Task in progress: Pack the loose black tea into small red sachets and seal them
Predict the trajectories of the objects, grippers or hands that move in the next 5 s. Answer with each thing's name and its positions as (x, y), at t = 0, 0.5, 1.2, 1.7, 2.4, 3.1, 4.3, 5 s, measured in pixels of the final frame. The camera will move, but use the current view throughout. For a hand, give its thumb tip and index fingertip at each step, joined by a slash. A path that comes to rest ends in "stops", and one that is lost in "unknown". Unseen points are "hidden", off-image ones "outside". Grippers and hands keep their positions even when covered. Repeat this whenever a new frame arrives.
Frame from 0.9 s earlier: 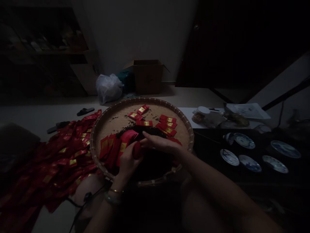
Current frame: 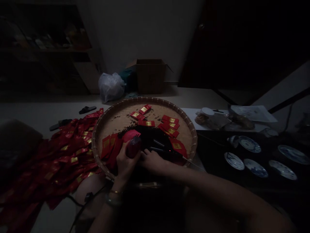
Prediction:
red tea sachet: (133, 148) (131, 145) (132, 146) (138, 146) (125, 147) (130, 146) (145, 146) (143, 152)
handful of loose black tea: hidden (149, 149) (146, 149) (154, 133) (154, 137) (154, 140) (153, 132) (149, 137)
left hand: (139, 149)/(132, 141) (137, 148)/(129, 141) (139, 149)/(133, 144) (144, 149)/(136, 138) (133, 144)/(123, 139) (137, 145)/(128, 140) (150, 150)/(143, 142) (142, 149)/(145, 148)
right hand: (145, 165)/(136, 163) (147, 157)/(142, 149) (144, 143)/(143, 142) (159, 124)/(155, 124) (144, 169)/(137, 158) (152, 135)/(147, 130) (157, 122)/(152, 122) (152, 129)/(149, 126)

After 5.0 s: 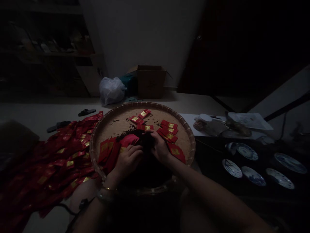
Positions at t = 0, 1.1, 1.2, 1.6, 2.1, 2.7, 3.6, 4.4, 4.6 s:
red tea sachet: (141, 157) (144, 156) (144, 155) (142, 154) (143, 155) (142, 157) (141, 150) (137, 153) (136, 152)
right hand: (150, 134)/(147, 131) (150, 152)/(144, 148) (149, 151)/(144, 144) (147, 152)/(142, 152) (148, 154)/(142, 149) (143, 165)/(145, 159) (141, 141)/(148, 146) (137, 154)/(139, 155) (141, 152)/(139, 147)

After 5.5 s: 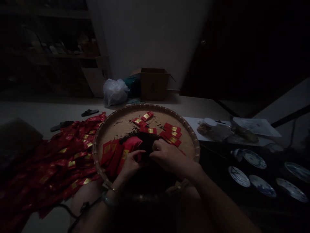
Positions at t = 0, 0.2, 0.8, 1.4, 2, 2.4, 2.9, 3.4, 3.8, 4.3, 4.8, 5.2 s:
red tea sachet: (142, 157) (143, 158) (146, 157) (149, 165) (146, 164) (143, 157) (141, 156) (143, 159) (144, 161) (145, 158) (145, 171) (146, 170)
left hand: (149, 162)/(146, 154) (149, 163)/(147, 153) (150, 162)/(148, 156) (150, 156)/(149, 153) (147, 151)/(145, 150) (148, 155)/(146, 145) (145, 158)/(143, 146) (141, 158)/(140, 160) (142, 160)/(141, 161) (143, 155)/(143, 153) (146, 153)/(144, 152) (147, 152)/(145, 157)
right hand: (153, 157)/(152, 160) (150, 160)/(151, 157) (151, 158)/(151, 155) (149, 152)/(151, 155) (148, 150)/(149, 151) (148, 150)/(147, 149) (146, 157)/(142, 155) (149, 156)/(146, 156) (149, 159)/(149, 161) (148, 154)/(144, 149) (145, 153)/(145, 153) (145, 153)/(147, 154)

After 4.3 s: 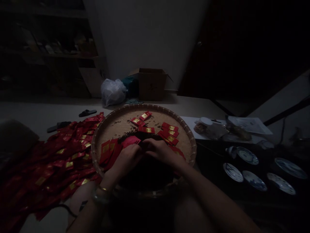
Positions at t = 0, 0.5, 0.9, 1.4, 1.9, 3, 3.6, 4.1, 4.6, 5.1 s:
red tea sachet: (143, 157) (143, 169) (145, 167) (142, 161) (140, 161) (141, 162) (142, 167) stops
black handheld heat sealer: hidden hidden hidden (157, 145) (158, 144) hidden (147, 151) (146, 151) (148, 154) (146, 152)
left hand: (142, 154)/(142, 151) (144, 151)/(143, 151) (146, 150)/(143, 155) (150, 157)/(146, 154) (149, 156)/(146, 153) (149, 157)/(145, 154) (152, 162)/(149, 156) (152, 164)/(150, 156) (152, 164)/(152, 158) (152, 164)/(150, 154)
right hand: (147, 152)/(143, 148) (143, 151)/(143, 152) (143, 151)/(146, 152) (151, 153)/(150, 144) (158, 152)/(155, 145) unknown

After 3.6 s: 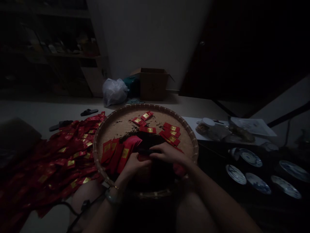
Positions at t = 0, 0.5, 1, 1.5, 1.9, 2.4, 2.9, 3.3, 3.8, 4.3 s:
black handheld heat sealer: (148, 151) (148, 152) (149, 154) (147, 152) (148, 151) (151, 144) (151, 140) (152, 139) (156, 136) (156, 143)
left hand: (153, 163)/(151, 156) (153, 164)/(151, 156) (154, 165)/(153, 158) (154, 164)/(152, 155) (154, 164)/(150, 152) (155, 165)/(152, 158) (149, 151)/(149, 154) (144, 150)/(146, 153) (153, 162)/(152, 154) (153, 161)/(151, 155)
right hand: (150, 156)/(147, 154) (150, 155)/(148, 155) (151, 158)/(147, 153) (151, 155)/(147, 153) (151, 155)/(149, 154) (152, 150)/(148, 144) (148, 152)/(147, 138) (150, 152)/(149, 144) (152, 145)/(153, 140) (149, 148)/(148, 148)

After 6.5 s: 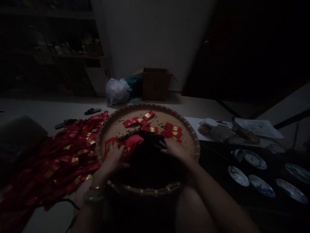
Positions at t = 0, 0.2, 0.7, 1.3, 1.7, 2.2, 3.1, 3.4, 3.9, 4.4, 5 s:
black handheld heat sealer: (162, 145) (160, 144) (164, 148) (168, 149) stops
red tea sachet: hidden (118, 154) (119, 158) (120, 162) (141, 168) (144, 165) (146, 169) (148, 164) (153, 162) (150, 165) (149, 165)
left hand: (126, 164)/(127, 149) (119, 170)/(124, 158) unknown
right hand: (163, 151)/(164, 145) (159, 153)/(159, 147) (159, 163)/(155, 159) (139, 168)/(137, 165) (143, 164)/(141, 158) (152, 162)/(147, 160) (154, 157)/(155, 162) (153, 159)/(154, 164) (150, 162)/(147, 165) (151, 157)/(146, 161) (150, 154)/(144, 164)

